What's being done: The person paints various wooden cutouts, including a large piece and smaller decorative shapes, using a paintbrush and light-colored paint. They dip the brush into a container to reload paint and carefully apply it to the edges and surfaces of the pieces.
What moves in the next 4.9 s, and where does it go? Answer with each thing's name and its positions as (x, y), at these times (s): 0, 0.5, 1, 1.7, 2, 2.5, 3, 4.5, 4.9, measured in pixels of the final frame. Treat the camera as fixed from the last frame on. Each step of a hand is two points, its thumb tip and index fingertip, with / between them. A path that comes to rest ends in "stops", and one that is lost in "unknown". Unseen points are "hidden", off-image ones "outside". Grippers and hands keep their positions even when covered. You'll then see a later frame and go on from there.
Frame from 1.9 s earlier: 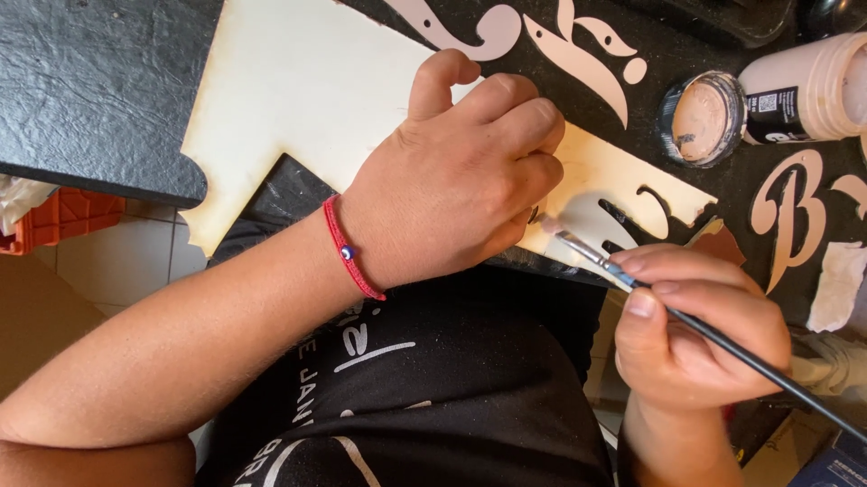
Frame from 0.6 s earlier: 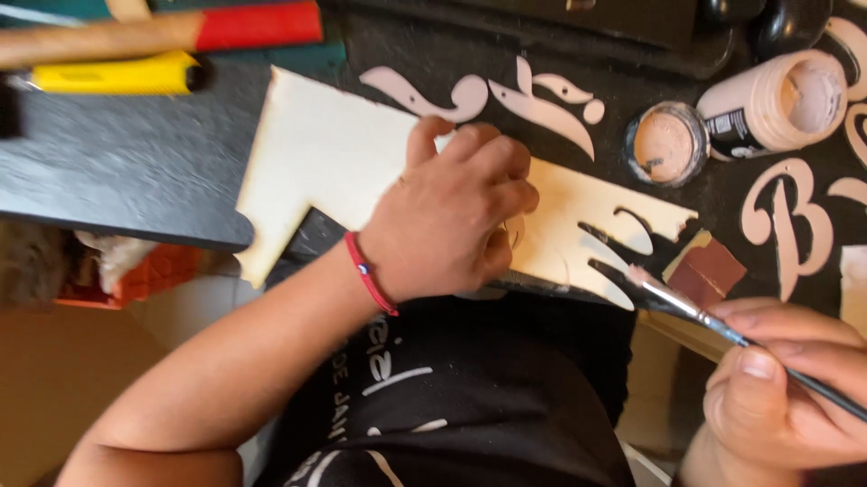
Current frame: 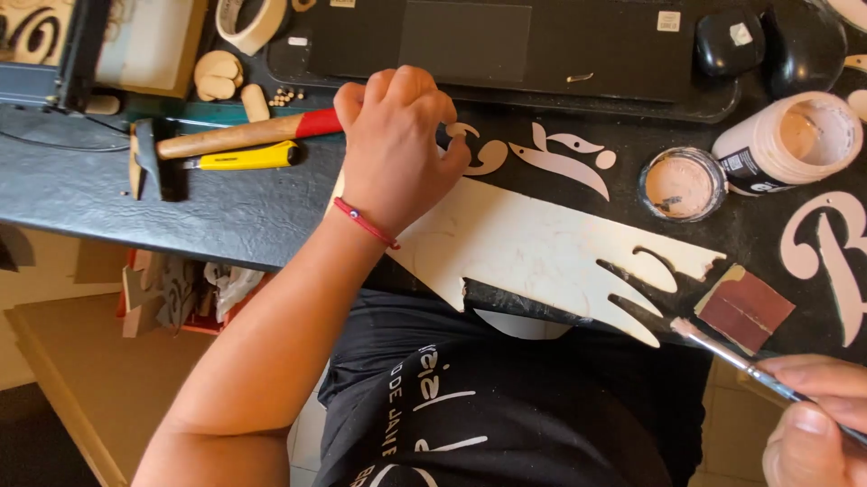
flat paintbrush with black and blue handle: (782, 390) (788, 394) (808, 426) (784, 429) (779, 430) (764, 416) (739, 450) outside outside
small round wooden disc: (606, 158) (606, 158) (606, 158) (606, 158) (606, 158) (606, 158) (553, 314) outside outside
left hand: (450, 136)/(450, 132) (389, 119)/(395, 113) (477, 166)/(484, 178) (600, 149)/(586, 159) (608, 203)/(598, 200) (522, 274)/(530, 246) (551, 330)/(564, 317) outside outside
right hand: (818, 419)/(830, 405) (816, 405)/(794, 385) (827, 439)/(842, 437) (784, 445)/(810, 439) (784, 445)/(798, 438) (706, 381)/(700, 362) outside/(771, 464) outside outside

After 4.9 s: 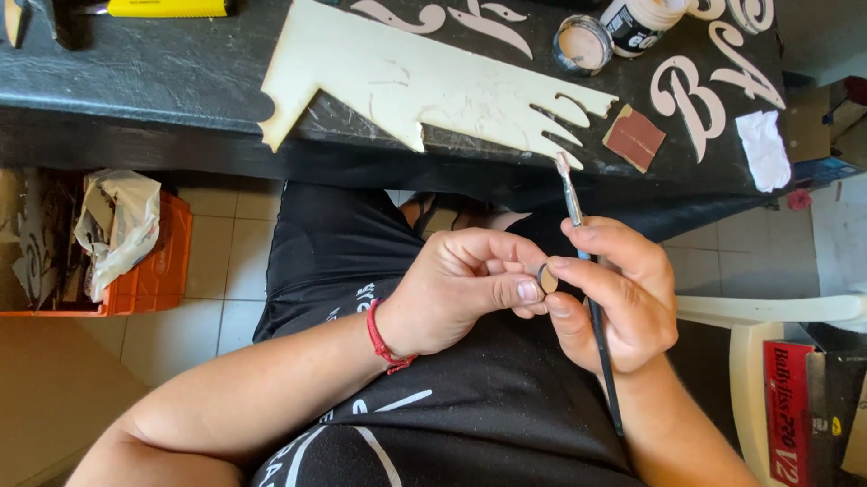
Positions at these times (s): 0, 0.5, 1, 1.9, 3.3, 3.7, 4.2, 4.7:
flat paintbrush with black and blue handle: (592, 291) (593, 296) (703, 387) (693, 350) (696, 341) (700, 340) (713, 347) (708, 327)
small round wooden disc: (547, 277) (551, 292) (542, 281) (539, 283) (539, 288) (541, 291) (545, 299) (547, 303)
left hand: (537, 292)/(551, 275) (538, 301)/(559, 290) (530, 293)/(543, 270) (525, 294)/(536, 269) (525, 302)/(528, 282) (525, 303)/(530, 283) (530, 311)/(535, 288) (531, 315)/(536, 294)
right hand: (561, 301)/(558, 261) (569, 311)/(562, 275) (678, 382)/(724, 391) (673, 359)/(704, 347) (665, 337)/(692, 320) (675, 340)/(705, 325) (694, 352)/(719, 326) (697, 327)/(711, 305)

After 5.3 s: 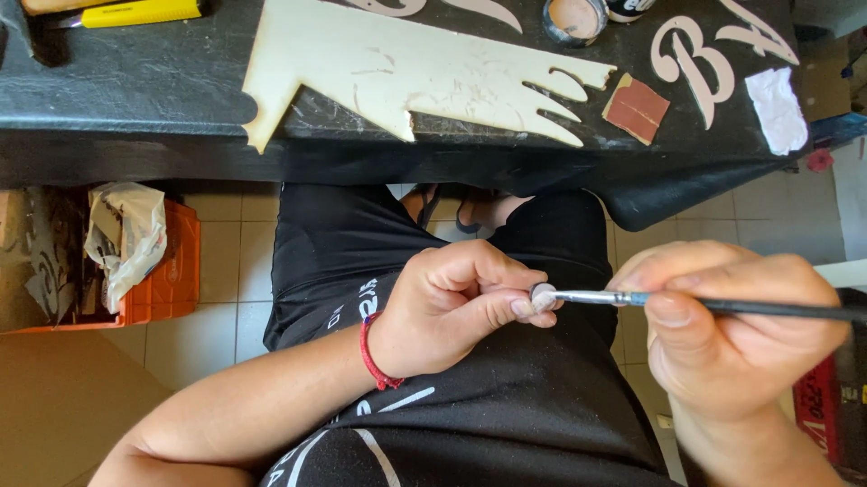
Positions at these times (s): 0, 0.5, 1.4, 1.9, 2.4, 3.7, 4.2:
flat paintbrush with black and blue handle: (702, 304) (664, 377) (710, 326) (706, 325) (703, 329) (709, 305) (694, 297)
right hand: (662, 301)/(678, 286) (624, 373)/(676, 359) (714, 330)/(730, 315) (686, 320)/(712, 305) (690, 326)/(719, 306) (713, 305)/(726, 294) (678, 294)/(699, 282)

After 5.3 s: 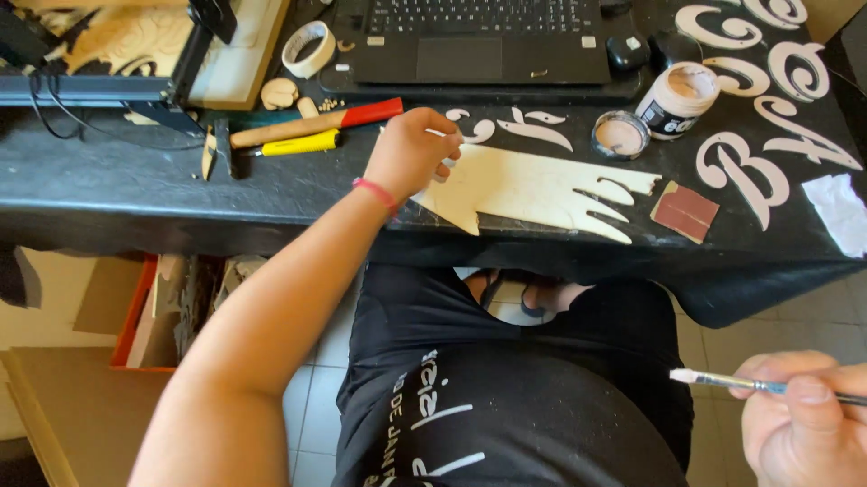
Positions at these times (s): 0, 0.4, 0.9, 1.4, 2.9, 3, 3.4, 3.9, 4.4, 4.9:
flat paintbrush with black and blue handle: (779, 388) (781, 398) (781, 402) (787, 407) (789, 36) (787, 29) (791, 22) (773, 43) outside (853, 180)
small round wooden disc: (436, 133) (453, 127) (472, 121) (488, 115) stops
leaf-shaped wooden cutout with a hole: (545, 116) (545, 116) (545, 116) (545, 116) (507, 212) (502, 227) (482, 254) (490, 255) (507, 262) (565, 252)
left hand: (458, 137)/(457, 140) (491, 102)/(493, 107) (477, 104)/(477, 114) (469, 96)/(467, 112) (500, 229)/(496, 216) (493, 242)/(490, 238) (471, 264)/(473, 261) (478, 269)/(476, 263) (495, 272)/(490, 294) (554, 273)/(541, 303)
right hand: (809, 387)/(801, 391) (806, 395)/(803, 396) (811, 403)/(804, 398) (820, 407)/(810, 403) (788, 27)/(790, 24) (761, 37)/(762, 29) (738, 44)/(753, 52) (716, 60)/(729, 70) outside outside

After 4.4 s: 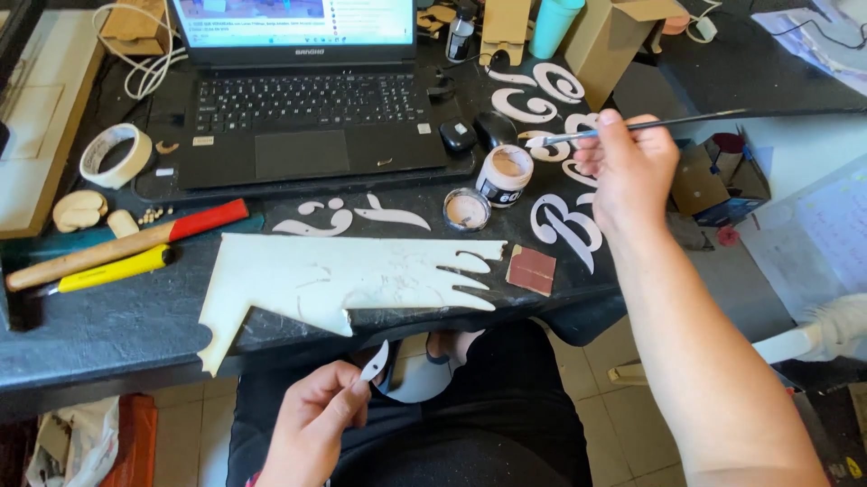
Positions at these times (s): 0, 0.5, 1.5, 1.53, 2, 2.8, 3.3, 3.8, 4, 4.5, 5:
flat paintbrush with black and blue handle: (630, 127) (619, 258) (570, 396) (569, 394) (566, 409) (574, 432) (569, 417) (572, 467) (578, 454) (618, 419) (614, 447)
leaf-shaped wooden cutout with a hole: (375, 363) (421, 354) (443, 382) (442, 382) (439, 383) (440, 387) (441, 390) (440, 390) (444, 398) (441, 387) (451, 389)
left hand: (363, 380)/(362, 405) (414, 383)/(408, 417) (426, 416)/(424, 438) (426, 415)/(424, 437) (421, 417)/(414, 446) (420, 421)/(411, 453) (422, 422)/(412, 454) (418, 425)/(423, 459) (422, 434)/(417, 467) (420, 425)/(434, 454) (430, 428)/(441, 444)
right hand: (605, 113)/(607, 130) (645, 248)/(628, 253) (551, 391)/(578, 380) (551, 389)/(578, 379) (546, 407)/(573, 399) (546, 418)/(569, 419) (548, 410)/(576, 411) (557, 474)/(590, 458) (553, 454)/(584, 443) (608, 431)/(645, 422) (625, 478)/(648, 451)

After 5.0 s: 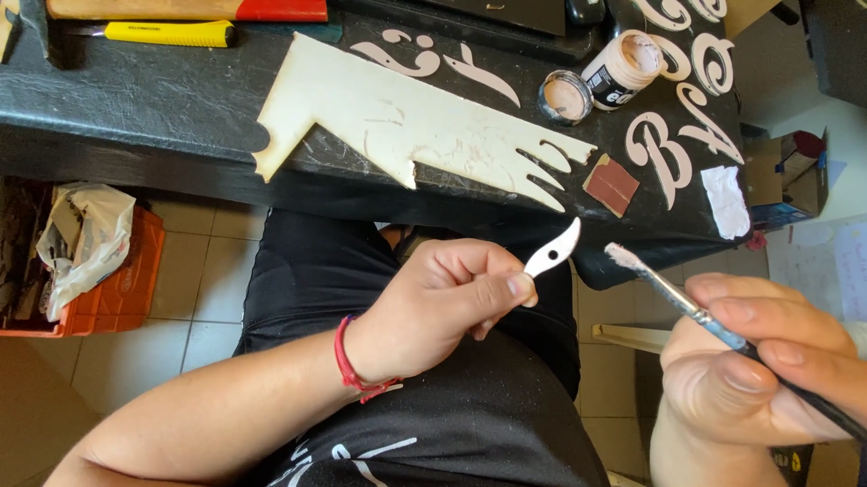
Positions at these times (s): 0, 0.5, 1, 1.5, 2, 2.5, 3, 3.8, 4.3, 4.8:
flat paintbrush with black and blue handle: (742, 346) (696, 356) (666, 351) (672, 334) (678, 326) (679, 328) (690, 319) (706, 283) (698, 284) (700, 289)
leaf-shaped wooden cutout with a hole: (553, 252) (552, 237) (549, 235) (546, 233) (543, 237) (542, 236) (542, 237) (542, 246) stops
left hand: (524, 280)/(526, 302) (531, 275)/(514, 303) (530, 274)/(516, 295) (527, 273)/(511, 296) (526, 274)/(502, 301) (525, 273)/(500, 302) stops
right hand: (753, 375)/(783, 358) (698, 374)/(739, 357) (645, 338)/(692, 335) (640, 317)/(676, 313) (647, 304)/(682, 298) (644, 305)/(676, 299) (669, 302)/(715, 303) (701, 265)/(738, 271) (688, 263)/(736, 276) (697, 281)/(739, 282)

